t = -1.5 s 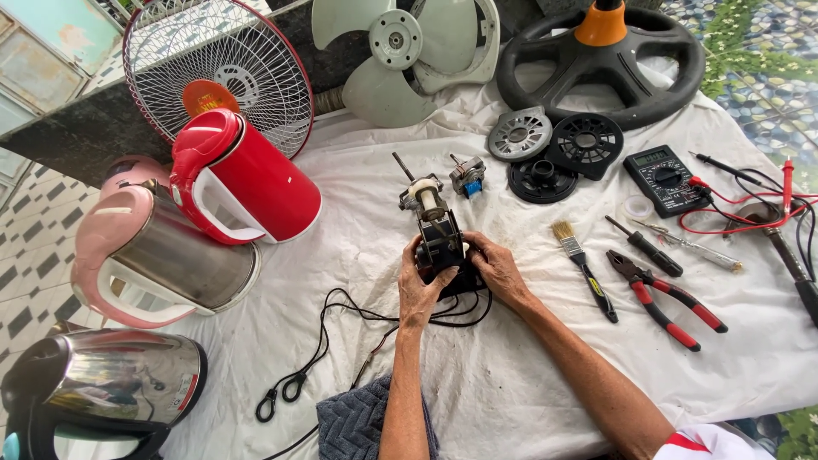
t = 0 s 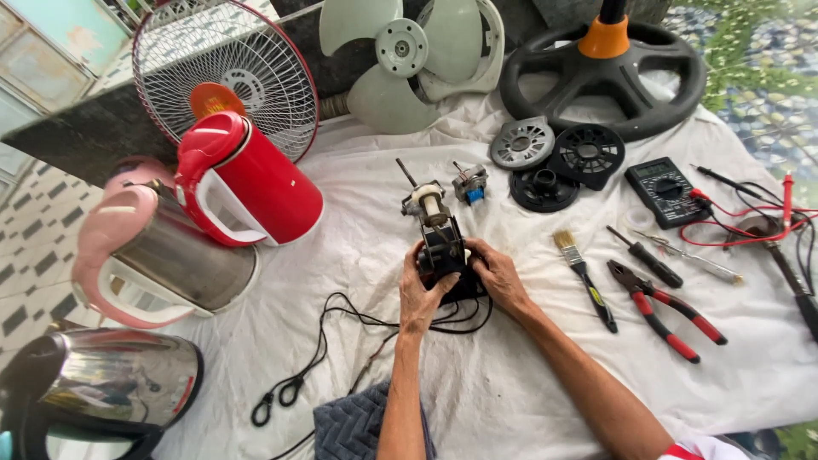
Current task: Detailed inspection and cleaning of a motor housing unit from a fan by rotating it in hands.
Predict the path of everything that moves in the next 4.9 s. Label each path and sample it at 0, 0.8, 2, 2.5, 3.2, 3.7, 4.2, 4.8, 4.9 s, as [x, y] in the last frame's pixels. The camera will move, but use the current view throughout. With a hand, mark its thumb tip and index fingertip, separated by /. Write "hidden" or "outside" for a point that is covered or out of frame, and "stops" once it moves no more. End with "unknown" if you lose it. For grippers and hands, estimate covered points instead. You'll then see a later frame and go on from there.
left hand: [457, 264]/[420, 230] [457, 265]/[420, 229] [455, 265]/[419, 230] [457, 268]/[420, 231] [455, 266]/[419, 230] [456, 266]/[420, 230] [447, 266]/[416, 227] [425, 261]/[418, 248] [422, 260]/[417, 248]

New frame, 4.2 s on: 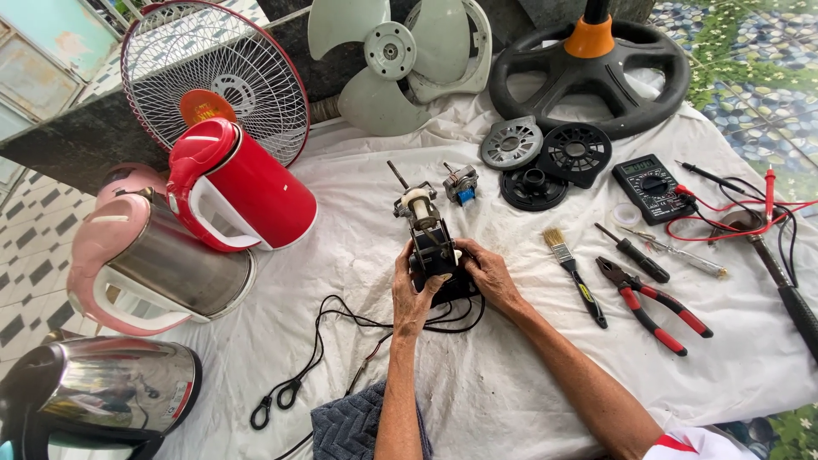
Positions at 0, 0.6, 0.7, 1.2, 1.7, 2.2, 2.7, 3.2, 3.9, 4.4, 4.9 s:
left hand: [441, 275]/[412, 237] [420, 269]/[414, 257] [418, 269]/[413, 257] [417, 269]/[413, 258] [426, 273]/[409, 249] [442, 272]/[411, 237] [460, 287]/[417, 242] [466, 286]/[416, 245] [471, 285]/[419, 250] [466, 280]/[418, 245] [467, 281]/[424, 248]

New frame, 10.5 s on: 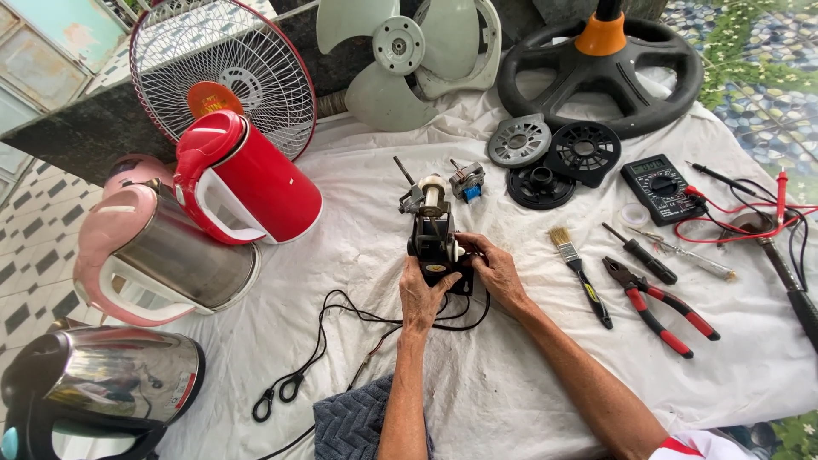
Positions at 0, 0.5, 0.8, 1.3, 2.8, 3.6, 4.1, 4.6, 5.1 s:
left hand: [458, 272]/[420, 239] [458, 272]/[419, 239] [458, 271]/[418, 238] [458, 272]/[417, 238] [458, 272]/[421, 244] [463, 269]/[420, 249] [458, 272]/[424, 255] [451, 274]/[427, 252] [423, 274]/[422, 245]

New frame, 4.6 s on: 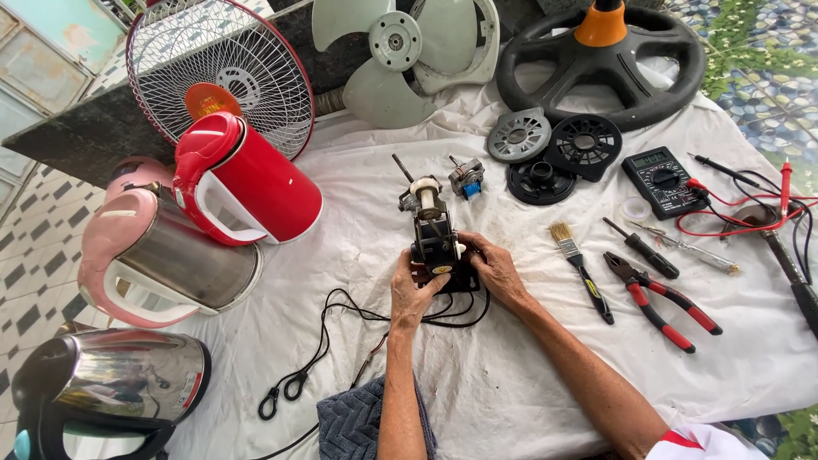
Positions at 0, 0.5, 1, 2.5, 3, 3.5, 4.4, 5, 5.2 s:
left hand: [452, 275]/[428, 253] [425, 275]/[423, 246] [424, 262]/[423, 242] [409, 260]/[415, 226] [410, 257]/[415, 229] [417, 261]/[417, 228] [441, 278]/[414, 232] [421, 258]/[415, 248] [421, 259]/[415, 248]

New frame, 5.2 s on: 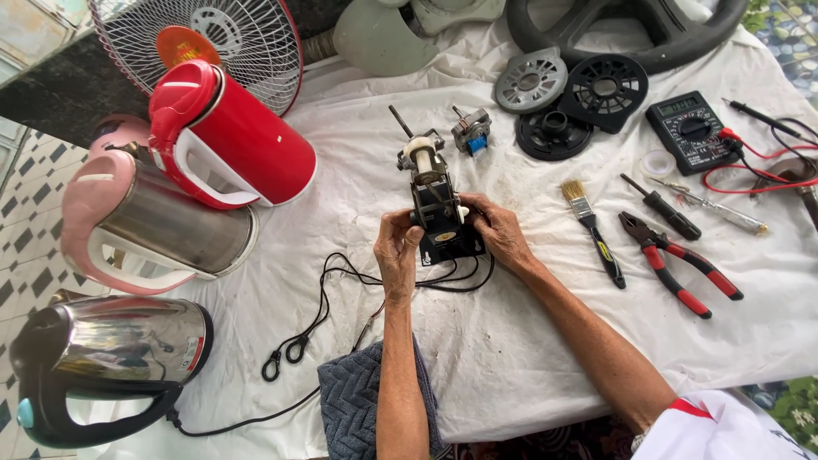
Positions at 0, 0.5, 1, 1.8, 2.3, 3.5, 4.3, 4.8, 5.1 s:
left hand: [425, 225]/[418, 213] [424, 224]/[421, 218] [424, 225]/[421, 216] [445, 233]/[419, 193] [455, 241]/[422, 196] [429, 229]/[416, 210] stops
right hand: [475, 215]/[457, 197] [475, 214]/[458, 197] [476, 216]/[459, 198] [475, 217]/[458, 197] [476, 218]/[459, 199] [467, 203]/[466, 193] stops

